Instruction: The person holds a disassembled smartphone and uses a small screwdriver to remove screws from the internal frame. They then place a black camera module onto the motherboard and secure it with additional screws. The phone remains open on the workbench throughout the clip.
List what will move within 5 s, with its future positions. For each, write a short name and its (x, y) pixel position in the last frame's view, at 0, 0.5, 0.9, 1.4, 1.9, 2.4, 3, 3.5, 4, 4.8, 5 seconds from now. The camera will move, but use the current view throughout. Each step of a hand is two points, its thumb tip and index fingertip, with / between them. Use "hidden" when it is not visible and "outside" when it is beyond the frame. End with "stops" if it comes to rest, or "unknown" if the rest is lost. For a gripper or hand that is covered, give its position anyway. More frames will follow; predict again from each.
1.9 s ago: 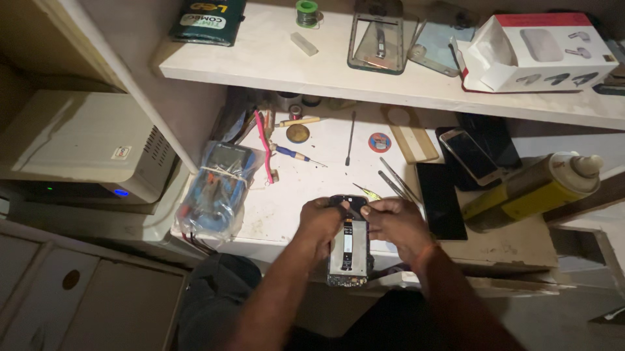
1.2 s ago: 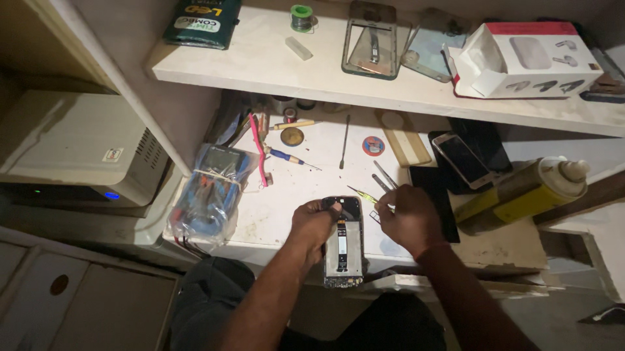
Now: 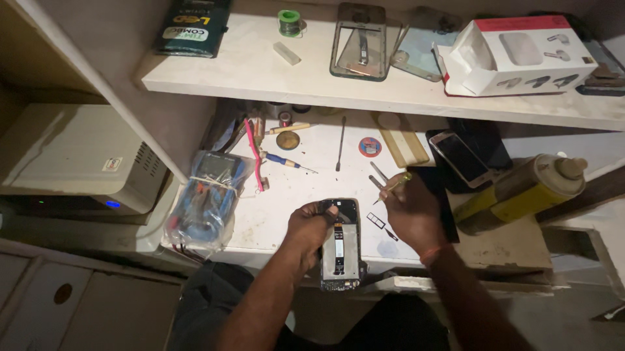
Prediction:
small yellow-green screwdriver: (394, 188) (384, 188) (380, 189) (379, 189) (378, 189) (374, 191) stops
right hand: (383, 193)/(388, 187) (376, 196)/(403, 157) (373, 196)/(392, 161) (374, 195)/(393, 162) (371, 197)/(386, 165) (365, 196)/(380, 167) (366, 191)/(378, 176) (363, 188)/(369, 177) (365, 196)/(361, 177) (370, 191)/(384, 180) (371, 194)/(371, 187)

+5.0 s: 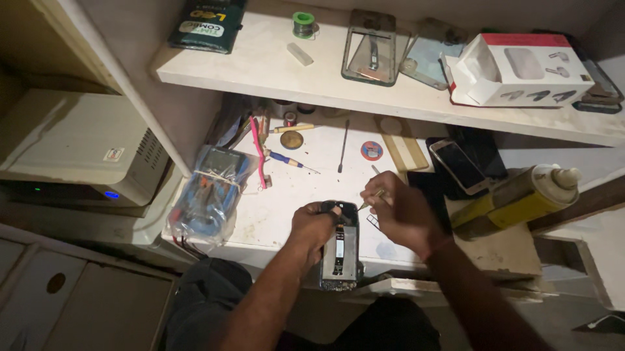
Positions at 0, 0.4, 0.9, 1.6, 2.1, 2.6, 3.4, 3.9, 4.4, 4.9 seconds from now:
small yellow-green screwdriver: (374, 197) (374, 197) (376, 199) (368, 199) (362, 196) (358, 195) (354, 193) (352, 193) (358, 189) (357, 190)
right hand: (370, 197)/(370, 190) (365, 195)/(374, 186) (374, 194)/(381, 186) (357, 196)/(368, 185) (352, 198)/(362, 195) (350, 196)/(356, 185) (346, 193)/(346, 179) (345, 195)/(348, 180) (344, 192)/(359, 179) (346, 193)/(357, 181)

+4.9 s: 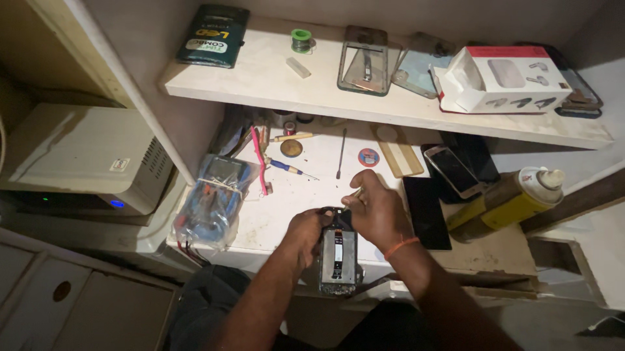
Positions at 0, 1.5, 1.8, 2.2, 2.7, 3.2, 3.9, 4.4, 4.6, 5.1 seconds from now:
right hand: (345, 199)/(355, 188) (340, 203)/(336, 182) (349, 199)/(350, 188) (349, 202)/(357, 195) (357, 198)/(367, 185) (356, 200)/(366, 186) (355, 199)/(366, 182) (356, 200)/(366, 184) (354, 198)/(365, 182) (345, 196)/(351, 184)

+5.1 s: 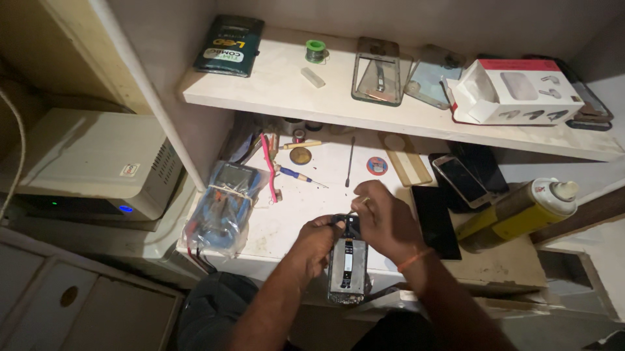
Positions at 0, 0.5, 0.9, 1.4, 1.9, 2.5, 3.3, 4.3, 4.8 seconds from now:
small yellow-green screwdriver: (361, 206) (359, 202) (358, 204) (357, 203) (362, 200) (361, 201) (359, 203) (403, 212) (349, 250)
left hand: (344, 222)/(346, 221) (342, 223)/(346, 222) (343, 222)/(347, 222) (343, 223)/(346, 222) (343, 224)/(347, 225) (343, 223)/(347, 223) (342, 224)/(348, 225) (334, 221)/(348, 221) (331, 218)/(343, 219)
right hand: (353, 204)/(358, 192) (350, 202)/(357, 188) (348, 202)/(352, 192) (348, 202)/(358, 194) (352, 200)/(365, 193) (354, 201)/(363, 192) (357, 212)/(355, 199) (403, 206)/(402, 197) (351, 257)/(345, 235)

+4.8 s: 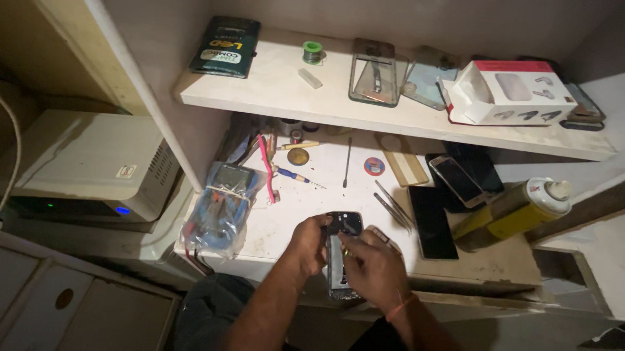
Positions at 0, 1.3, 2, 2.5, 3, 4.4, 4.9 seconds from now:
disassembled smartphone: (345, 255) (348, 253) (351, 251) (349, 252) (347, 254) (355, 228) (354, 251)
small yellow-green screwdriver: (347, 251) (373, 227) (376, 226) (375, 228) (379, 228) (382, 225) (383, 212)
left hand: (328, 218)/(340, 219) (328, 225)/(341, 220) (337, 229)/(345, 228) (338, 228)/(347, 229) (334, 229)/(343, 233) (320, 206)/(328, 210) (351, 233)/(357, 231)
right hand: (349, 257)/(342, 236) (355, 226)/(359, 236) (360, 223)/(365, 236) (358, 226)/(362, 238) (355, 229)/(361, 241) (363, 230)/(371, 240) (360, 213)/(364, 217)

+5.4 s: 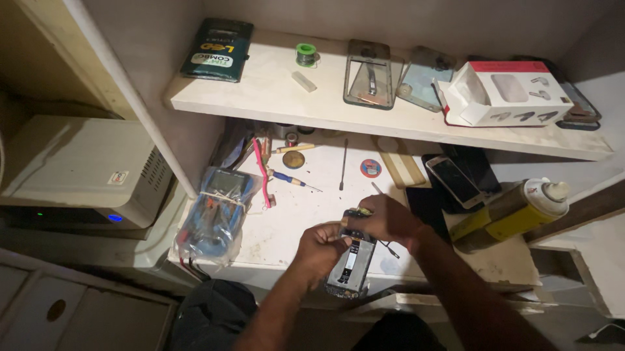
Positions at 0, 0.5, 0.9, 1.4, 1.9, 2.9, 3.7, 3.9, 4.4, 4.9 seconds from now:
small yellow-green screwdriver: (365, 212) (362, 214) (350, 211) (347, 215) (360, 208) (374, 220) (397, 222) (390, 220) (383, 220) (382, 222)
left hand: (351, 240)/(356, 232) (350, 239)/(352, 231) (346, 241)/(349, 233) (346, 242)/(354, 230) (347, 242)/(350, 232) (340, 237)/(345, 234) stops
right hand: (345, 223)/(361, 227) (342, 223)/(357, 218) (339, 228)/(352, 219) (340, 229)/(352, 216) (346, 217)/(359, 220) (360, 225)/(365, 225) (394, 218)/(394, 213) (383, 223)/(399, 202) (377, 220)/(388, 206) (375, 217)/(383, 205)

